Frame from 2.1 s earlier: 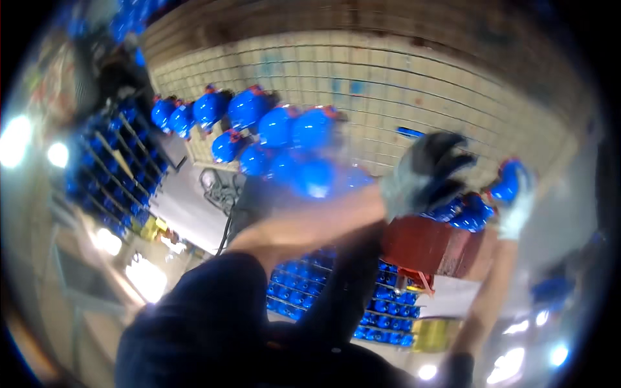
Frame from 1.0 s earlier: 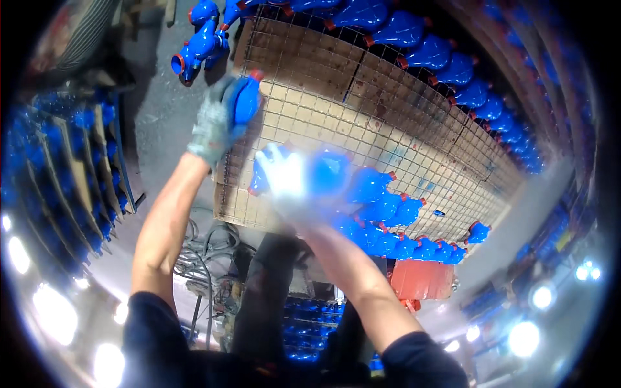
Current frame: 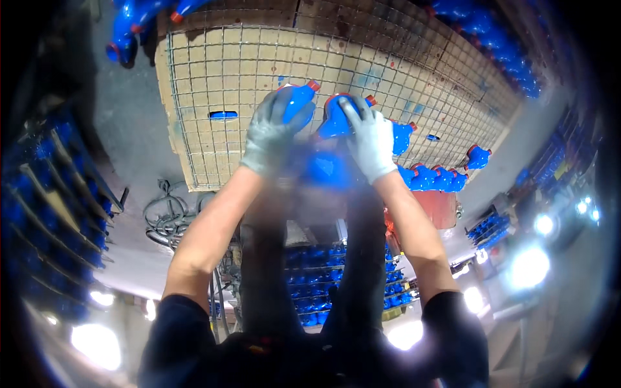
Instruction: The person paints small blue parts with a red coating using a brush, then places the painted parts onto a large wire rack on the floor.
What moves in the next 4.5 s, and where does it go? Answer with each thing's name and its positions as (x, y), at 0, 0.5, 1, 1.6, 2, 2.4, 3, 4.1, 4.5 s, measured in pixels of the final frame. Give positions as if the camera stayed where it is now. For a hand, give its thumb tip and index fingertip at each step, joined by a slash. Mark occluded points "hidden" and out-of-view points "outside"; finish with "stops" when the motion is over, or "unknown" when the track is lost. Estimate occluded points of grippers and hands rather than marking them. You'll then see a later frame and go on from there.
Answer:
blue valve body: (296, 102) outside outside outside outside outside hidden hidden hidden
blue valve body: (338, 116) (304, 20) (309, 8) outside outside outside outside outside hidden
blue valve body: hidden hidden (361, 134) (378, 78) (390, 52) (403, 24) (403, 24) (403, 24) hidden
blue valve body: (400, 138) (400, 138) (400, 138) (400, 138) (400, 138) (385, 141) hidden (436, 42) hidden
blue valve body: (325, 170) (325, 170) (305, 158) (378, 42) (350, 25) (364, 1) (364, 1) (364, 1) hidden
blue valve body: (330, 170) (330, 170) (330, 170) (330, 170) (330, 170) (333, 169) hidden (420, 29) hidden
blue valve body: (361, 174) (361, 174) (361, 174) (361, 174) (361, 174) (361, 174) (361, 174) (473, 78) (474, 73)
blue valve body: (377, 177) (377, 177) (377, 177) (377, 177) (377, 177) (377, 177) (377, 177) (474, 90) hidden
left hand: (296, 124)/(309, 101) (261, 20)/outside (288, 161)/(302, 135) (334, 60)/(357, 17) (346, 43)/(352, 17) (319, 178)/(337, 161) (400, 25)/(413, 4) (449, 78)/(467, 55) (410, 170)/(425, 151)
right hand: (355, 134)/(342, 102) (327, 21)/outside (377, 132)/(374, 108) (385, 88)/(378, 61) (416, 80)/(424, 55) (381, 144)/(376, 128) (451, 47)/(456, 26) (472, 91)/(481, 73) (447, 164)/(452, 153)

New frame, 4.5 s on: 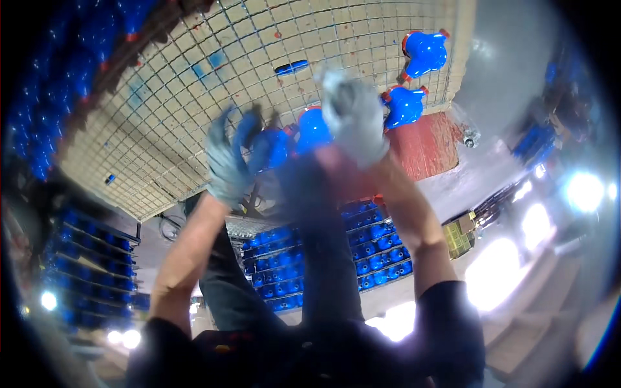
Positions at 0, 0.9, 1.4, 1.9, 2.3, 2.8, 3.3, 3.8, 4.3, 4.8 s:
blue valve body: (272, 148) outside outside outside hidden hidden hidden hidden hidden hidden
blue valve body: (312, 129) outside outside outside outside hidden hidden hidden hidden hidden
blue valve body: (363, 116) (363, 116) (370, 112) outside outside outside outside outside outside hidden
blue valve body: (404, 105) (404, 105) (404, 105) (404, 105) (404, 105) (398, 110) outside outside hidden hidden
blue valve body: (425, 53) (429, 53) (431, 53) (425, 51) outside outside outside outside outside hidden
left hand: (262, 139)/(250, 108) outside (368, 135)/(391, 109) (398, 6)/outside unknown
right hand: (329, 98)/(320, 78) outside (421, 73)/(415, 51) (428, 58)/(417, 31) unknown

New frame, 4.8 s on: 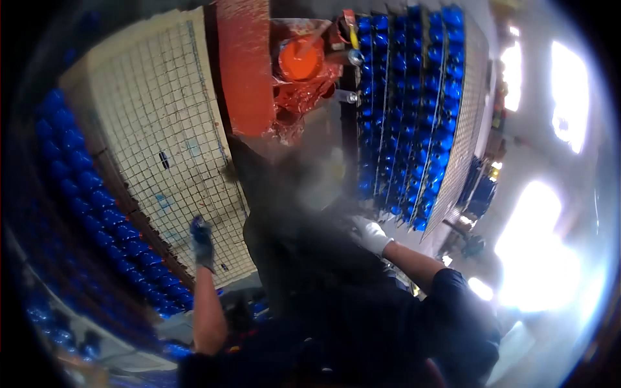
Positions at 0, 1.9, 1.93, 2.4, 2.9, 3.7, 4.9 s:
wire rack with cardboard sheet: (468, 136) (471, 134) (476, 134) (469, 127) (482, 132) (484, 138) (511, 104)
left hand: (200, 225)/(194, 217) (409, 88)/(394, 82) (413, 81)/(399, 77) (423, 45)/(416, 43) (443, 58)/(427, 52) (475, 58)/(470, 57) (543, 44)/(550, 45)
right hand: (347, 232)/(341, 217) (408, 198)/(406, 191) (410, 199)/(409, 191) (401, 209)/(401, 205) (412, 208)/(412, 204) (438, 215)/(439, 215) (510, 182)/(512, 178)

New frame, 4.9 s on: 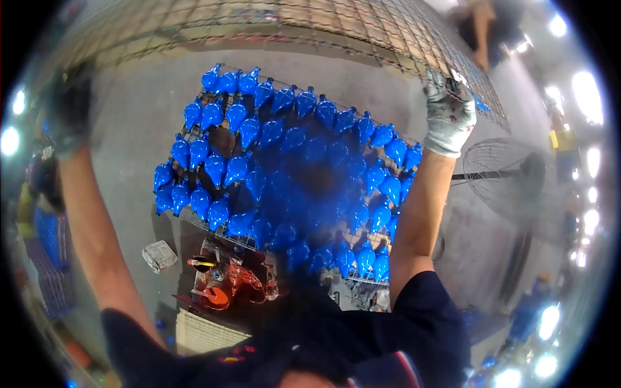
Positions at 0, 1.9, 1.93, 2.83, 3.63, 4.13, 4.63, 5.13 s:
left hand: (84, 82)/(75, 67) (324, 378)/(325, 377) (328, 381)/(329, 380) (275, 350)/(274, 356) (257, 342)/(256, 346) (251, 352)/(248, 355) (232, 327)/(218, 332) (234, 331)/(228, 330)
right hand: (466, 94)/(459, 78) (319, 329)/(319, 325) (319, 333)/(321, 328) (332, 310)/(333, 309) (301, 301)/(301, 296) (269, 311)/(269, 307) (208, 255)/(202, 256) (206, 251)/(204, 252)

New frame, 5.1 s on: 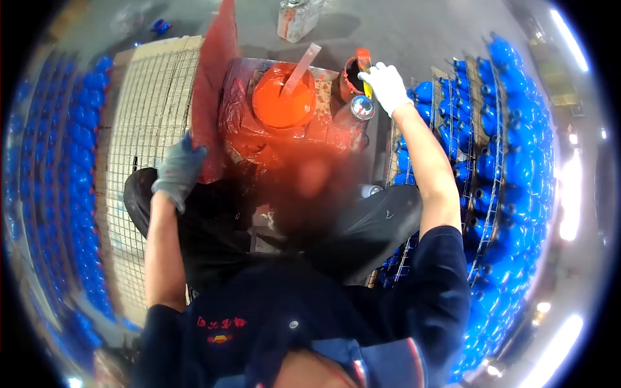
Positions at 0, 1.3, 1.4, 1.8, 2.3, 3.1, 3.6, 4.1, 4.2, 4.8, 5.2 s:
yellow-handled paintbrush: (366, 74) (413, 62) (436, 54) (511, 38) (493, 9) (412, 4) (341, 161) (310, 133) (305, 131) (342, 138) (336, 142)
red paint-covered board: (213, 92) (188, 91) stops
blue valve body: hidden (500, 44) (500, 44) (500, 44) (508, 50) (302, 28) (194, 136) (185, 88) (184, 94) (224, 130) (252, 193)
left hand: (201, 147)/(194, 131) (129, 163)/(118, 147) (116, 153)/(106, 135) (274, 153)/(279, 140) (268, 149)/(276, 141) (283, 102)/(304, 75) (167, 111)/(199, 88) (153, 91)/(196, 68) (152, 90)/(196, 71) (233, 139)/(220, 103) (245, 205)/(251, 168)
right hand: (371, 81)/(364, 76) (403, 65)/(405, 58) (425, 58)/(428, 48) (495, 46)/(493, 35) (482, 24)/(482, 21) (371, 10)/(401, 8) (332, 177)/(337, 150) (310, 139)/(306, 130) (308, 138)/(302, 130) (338, 141)/(342, 131) (332, 134)/(329, 128)

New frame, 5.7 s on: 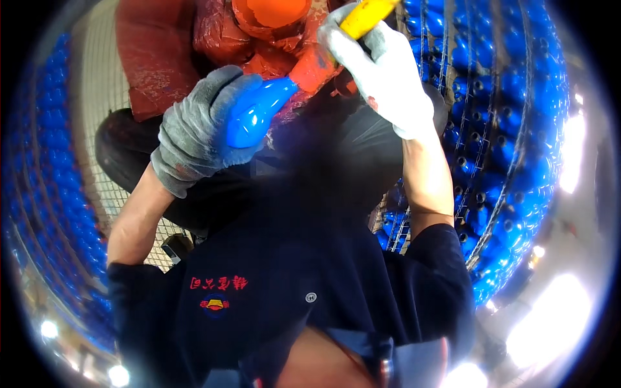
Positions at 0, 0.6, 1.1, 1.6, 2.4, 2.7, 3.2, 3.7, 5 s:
yellow-handled paintbrush: (344, 37) (323, 48) (315, 28) (326, 27) (335, 2) (339, 58) (327, 57) (410, 2) (319, 30)
blue valve body: (254, 114) (213, 100) (146, 3) (179, 13) (253, 82) (222, 57) (201, 56) (215, 68) (197, 60)
left hand: (257, 135)/(255, 76) (194, 88)/(260, 82) (84, 36)/outside (160, 25)/outside (254, 102)/(240, 66) (251, 93)/(196, 33) (151, 45)/(225, 32) (201, 51)/(218, 28) (194, 52)/(252, 31)
right hand: (322, 40)/(325, 36) (323, 63)/(332, 48) (313, 34)/(307, 26) (318, 34)/(316, 24) (305, 6)/outside (288, 69)/(298, 44) (323, 87)/(325, 62) outside (322, 39)/(323, 28)

